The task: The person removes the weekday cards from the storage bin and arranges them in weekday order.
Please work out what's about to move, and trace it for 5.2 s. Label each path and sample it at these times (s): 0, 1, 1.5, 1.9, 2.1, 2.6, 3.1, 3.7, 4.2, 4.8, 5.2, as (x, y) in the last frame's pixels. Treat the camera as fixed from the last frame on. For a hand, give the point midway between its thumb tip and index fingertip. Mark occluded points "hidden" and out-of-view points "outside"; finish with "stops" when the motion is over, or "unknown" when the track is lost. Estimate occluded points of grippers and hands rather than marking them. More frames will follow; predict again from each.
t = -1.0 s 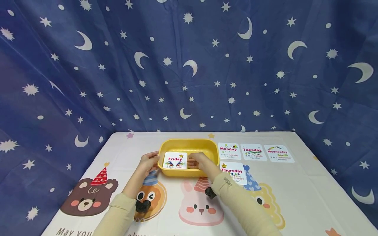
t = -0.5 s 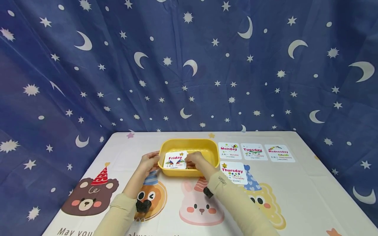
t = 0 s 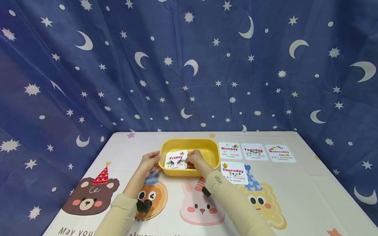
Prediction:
Friday card: (176, 159) (177, 158) (180, 156) (182, 155) (183, 154) (184, 153) (186, 154) (198, 160) (217, 162) (237, 164) (252, 166)

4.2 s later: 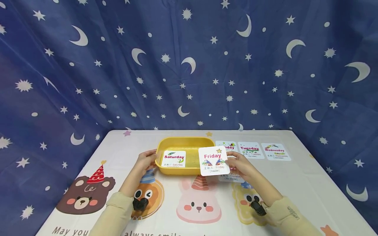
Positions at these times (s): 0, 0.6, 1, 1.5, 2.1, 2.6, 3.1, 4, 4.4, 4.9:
Friday card: (214, 161) (234, 162) (249, 165) (259, 168) stops
right hand: (224, 159) (243, 162) (257, 165) (267, 168) (268, 169) (266, 170) (267, 171) (268, 166) (263, 165) (258, 173)

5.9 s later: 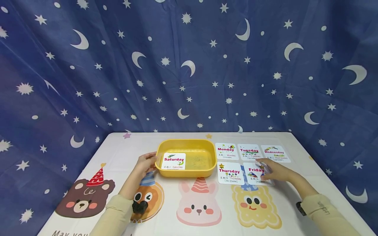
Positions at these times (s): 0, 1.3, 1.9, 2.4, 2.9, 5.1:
right hand: (257, 170) (219, 151) (200, 149) (191, 153) (186, 158) unknown

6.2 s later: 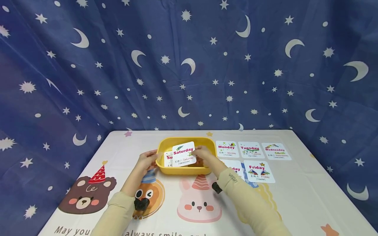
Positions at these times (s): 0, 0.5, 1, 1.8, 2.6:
Saturday card: (184, 154) (187, 154) (192, 152) (210, 157) (237, 163)
right hand: (191, 152) (193, 151) (200, 149) (218, 154) (244, 160)

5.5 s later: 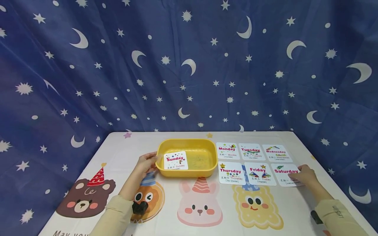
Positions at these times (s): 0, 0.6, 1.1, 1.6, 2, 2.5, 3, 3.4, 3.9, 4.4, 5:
right hand: (295, 173) (296, 173) (297, 168) (279, 160) (261, 157) (242, 153) (224, 150) (215, 150) (204, 151) (195, 151) (188, 155)

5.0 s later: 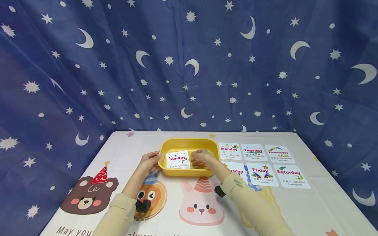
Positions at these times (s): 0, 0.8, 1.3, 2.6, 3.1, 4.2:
Sunday card: (178, 160) (176, 161) (176, 160) (177, 158) (182, 154) (192, 156)
right hand: (190, 155) (188, 155) (185, 157) (186, 156) (192, 152) (205, 151)

